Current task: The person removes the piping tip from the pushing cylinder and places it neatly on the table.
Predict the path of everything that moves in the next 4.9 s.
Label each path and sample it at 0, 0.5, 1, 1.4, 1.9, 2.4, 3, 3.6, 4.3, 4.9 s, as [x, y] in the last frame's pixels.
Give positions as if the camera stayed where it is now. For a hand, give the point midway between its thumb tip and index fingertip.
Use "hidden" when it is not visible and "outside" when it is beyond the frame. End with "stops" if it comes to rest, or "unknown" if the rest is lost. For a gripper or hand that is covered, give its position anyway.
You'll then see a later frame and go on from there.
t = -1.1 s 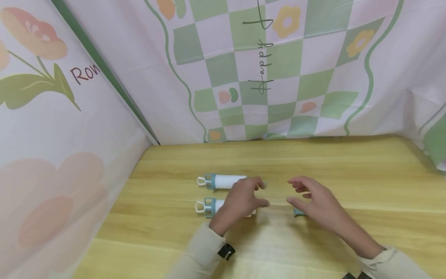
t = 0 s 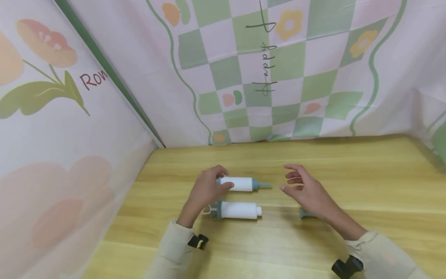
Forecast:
long teal piping tip: [265, 185] [265, 185] [265, 185] [265, 185] [265, 185] [265, 185] [265, 185] [263, 184] [265, 183] [272, 179]
left hand: [240, 180] [223, 177] [217, 177] [220, 177] [224, 180] [228, 182] [228, 183] [228, 183] [228, 181] [231, 178]
right hand: [291, 175] [294, 174] [291, 175] [289, 175] [282, 180] [277, 181] [269, 181] [264, 182] [265, 182] [272, 177]

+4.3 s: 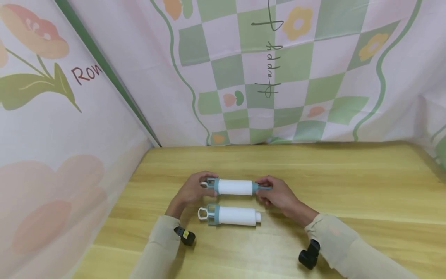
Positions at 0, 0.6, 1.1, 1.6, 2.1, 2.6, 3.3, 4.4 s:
white pushing cylinder with teal handle: [232, 187] [237, 183] [246, 182] [258, 181] [264, 179] [266, 178] [264, 181] [262, 181]
long teal piping tip: [265, 188] [273, 184] [285, 184] [300, 185] [309, 182] [311, 179] [311, 182] [309, 182]
teal screw ring cap: [255, 188] [263, 183] [273, 183] [287, 184] [297, 181] [298, 179] [296, 182] [295, 182]
left hand: [227, 185] [231, 182] [239, 180] [249, 178] [255, 177] [256, 175] [255, 178] [253, 177]
right hand: [266, 186] [273, 182] [284, 181] [297, 181] [307, 179] [309, 176] [305, 179] [304, 178]

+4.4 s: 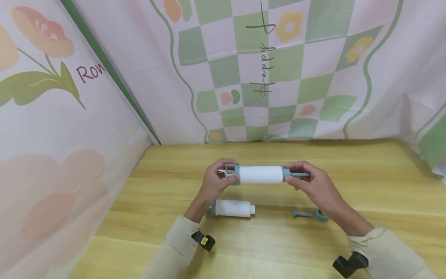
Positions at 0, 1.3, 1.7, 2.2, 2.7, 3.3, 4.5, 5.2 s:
white pushing cylinder with teal handle: [256, 174] [253, 177] [253, 177] [252, 179] [253, 178] [251, 179] stops
long teal piping tip: [299, 174] [297, 177] [295, 177] [292, 180] [293, 181] [294, 181] hidden [292, 180]
left hand: [247, 171] [245, 173] [243, 173] [243, 175] [245, 175] [242, 175] stops

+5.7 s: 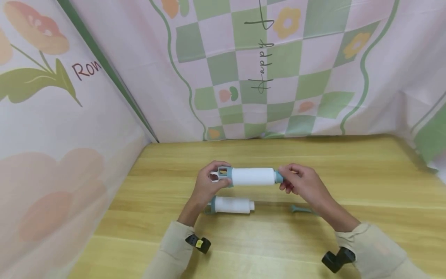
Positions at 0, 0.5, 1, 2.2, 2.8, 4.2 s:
white pushing cylinder with teal handle: [249, 177] [247, 177] [246, 175] [238, 168] [233, 169] [233, 174]
teal screw ring cap: [279, 177] [278, 176] [282, 175] [293, 179] [292, 181] [288, 180]
left hand: [240, 173] [239, 174] [238, 173] [231, 170] [228, 172] [229, 176]
right hand: [288, 173] [287, 174] [292, 174] [303, 177] [302, 178] [298, 179]

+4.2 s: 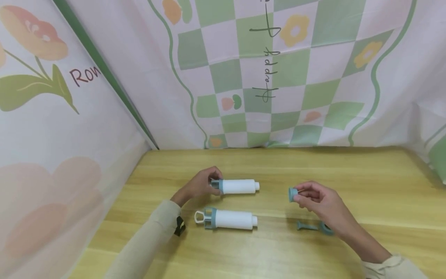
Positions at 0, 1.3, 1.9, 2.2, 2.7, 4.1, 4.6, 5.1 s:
teal screw ring cap: [293, 195] [288, 194] [285, 195] [285, 196] [284, 197] [280, 203] [274, 197] [273, 200]
left hand: [231, 186] [226, 179] [238, 181] [248, 187] [262, 192] [289, 204] [283, 198] [281, 200]
right hand: [304, 193] [301, 192] [297, 191] [296, 193] [296, 193] [292, 200] [298, 199] [298, 202]

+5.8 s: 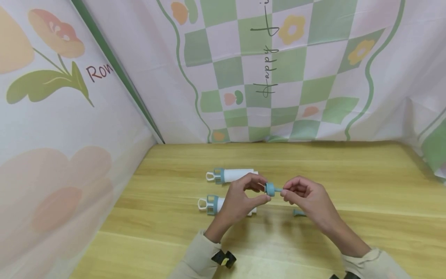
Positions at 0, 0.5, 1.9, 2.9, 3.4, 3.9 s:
long teal piping tip: [277, 190] [275, 190] [276, 189] [270, 186] [275, 181] [275, 173]
teal screw ring cap: [270, 189] [269, 189] [271, 189] [281, 186] [292, 182] [303, 175]
left hand: [278, 189] [277, 189] [278, 189] [275, 185] [278, 183] [278, 176]
right hand: [292, 191] [288, 192] [283, 185] [292, 184] [303, 179] [314, 173]

